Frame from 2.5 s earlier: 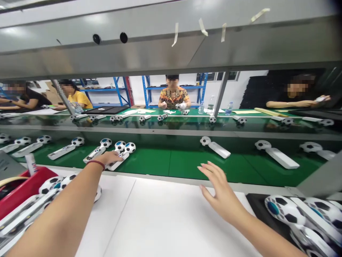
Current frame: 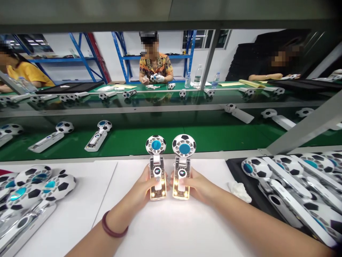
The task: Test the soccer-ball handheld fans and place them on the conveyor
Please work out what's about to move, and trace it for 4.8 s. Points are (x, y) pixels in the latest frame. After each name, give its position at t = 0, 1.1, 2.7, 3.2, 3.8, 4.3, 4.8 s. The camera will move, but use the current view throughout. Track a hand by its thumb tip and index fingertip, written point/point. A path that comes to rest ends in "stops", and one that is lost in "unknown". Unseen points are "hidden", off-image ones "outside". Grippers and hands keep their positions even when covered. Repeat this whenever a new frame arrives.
soccer-ball handheld fan: (157, 168) (159, 169) (117, 180) (126, 147) (129, 132) (122, 135) (122, 135)
soccer-ball handheld fan: (182, 166) (181, 168) (229, 178) (222, 141) (218, 117) (198, 119) (198, 119)
soccer-ball handheld fan: (52, 136) (52, 136) (52, 136) (52, 136) (52, 136) (52, 136) (79, 127)
soccer-ball handheld fan: (99, 136) (99, 136) (99, 136) (99, 136) (99, 136) (99, 136) (106, 142)
left hand: (163, 177)/(161, 169) (166, 181)/(163, 168) (121, 202)/(140, 154) unknown
right hand: (178, 183)/(176, 171) (178, 183)/(175, 167) (218, 174)/(206, 156) unknown

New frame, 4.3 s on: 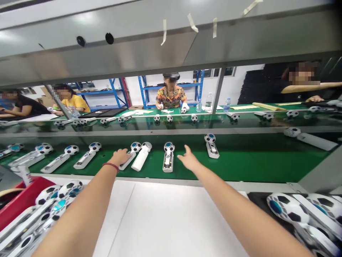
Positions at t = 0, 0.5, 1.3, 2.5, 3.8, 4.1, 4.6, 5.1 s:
soccer-ball handheld fan: (130, 155) (132, 155) (181, 203) (170, 195) (172, 197) stops
soccer-ball handheld fan: (168, 157) (176, 167) (211, 212) (202, 195) (198, 198) stops
left hand: (133, 153)/(131, 150) (136, 154)/(134, 157) (175, 199)/(177, 176) (175, 206)/(171, 195) (178, 209)/(176, 197) (178, 210)/(175, 197) (181, 213)/(176, 197) (179, 214)/(176, 196)

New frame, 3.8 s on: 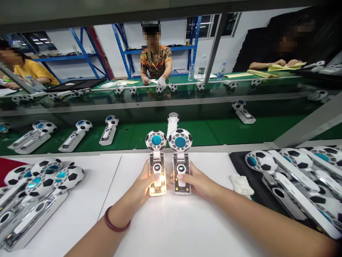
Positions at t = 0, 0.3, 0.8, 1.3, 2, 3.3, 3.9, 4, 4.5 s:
soccer-ball handheld fan: (157, 163) (157, 164) (158, 164) (159, 164) (153, 162) (115, 124) (132, 122) stops
soccer-ball handheld fan: (181, 161) (181, 162) (180, 162) (180, 162) (185, 160) (210, 119) (186, 126) stops
soccer-ball handheld fan: (75, 136) (75, 136) (75, 136) (75, 136) (75, 136) hidden (123, 136) (130, 135) (132, 150)
soccer-ball handheld fan: (110, 130) (110, 130) (110, 130) (110, 130) (110, 130) (110, 130) (110, 130) (152, 125) hidden
left hand: (162, 173)/(161, 164) (162, 174)/(160, 163) (165, 176)/(161, 163) (163, 177)/(161, 163) (161, 179)/(158, 162) (128, 119)/(123, 117) (128, 131)/(126, 134) (134, 131)/(133, 134) (128, 133)/(146, 143)
right hand: (177, 176)/(176, 162) (177, 177)/(175, 161) (177, 181)/(174, 160) (177, 180)/(174, 160) (181, 181)/(176, 164) (190, 121)/(196, 106) (156, 127)/(167, 116) (152, 131)/(163, 119) (185, 124)/(180, 125)

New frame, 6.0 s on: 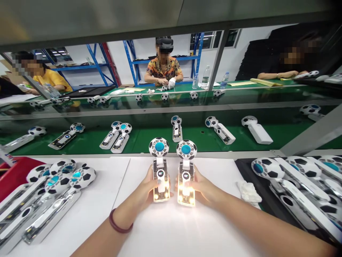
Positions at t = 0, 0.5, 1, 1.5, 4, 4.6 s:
soccer-ball handheld fan: (186, 173) (186, 173) (186, 173) (185, 173) (223, 121) (218, 125)
right hand: (183, 185)/(182, 170) (185, 187)/(183, 171) (184, 186)/(183, 170) (183, 188)/(183, 167) (207, 119)/(220, 100) (174, 146)/(181, 129)

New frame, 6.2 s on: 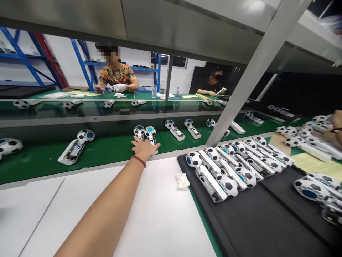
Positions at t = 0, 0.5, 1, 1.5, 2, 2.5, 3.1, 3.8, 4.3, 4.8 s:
soccer-ball handheld fan: (139, 137) (142, 137) (149, 133) (123, 157) (102, 165) (118, 172) (126, 185) (124, 184) (123, 184) (121, 184)
soccer-ball handheld fan: (151, 139) (151, 137) (163, 146) (135, 179) (146, 186) (146, 167) (139, 181) stops
left hand: (158, 144)/(146, 142) (153, 141)/(147, 141) (165, 176)/(154, 157) (92, 178)/(106, 159) (71, 184)/(36, 156) (107, 186)/(94, 165) (116, 195)/(117, 178) stops

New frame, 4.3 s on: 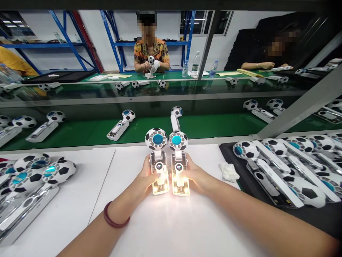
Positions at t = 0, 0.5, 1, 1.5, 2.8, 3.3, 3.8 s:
soccer-ball handheld fan: (158, 161) (157, 161) (156, 161) (169, 175) hidden (217, 115) (220, 114)
soccer-ball handheld fan: (180, 163) (179, 163) (185, 171) (195, 191) (190, 182) stops
soccer-ball handheld fan: (176, 119) (176, 119) (176, 119) (176, 119) (212, 115) (141, 118) (144, 146)
soccer-ball handheld fan: (121, 124) (121, 124) (121, 124) (121, 124) (121, 124) (121, 124) (170, 108)
left hand: (164, 173)/(159, 155) (164, 172)/(159, 155) (162, 172)/(156, 156) (168, 192)/(167, 163) (222, 114)/(216, 117) (153, 119)/(145, 111) (133, 123)/(147, 138)
right hand: (178, 175)/(175, 155) (179, 173)/(175, 156) (181, 158)/(179, 164) (186, 164)/(184, 155) unknown

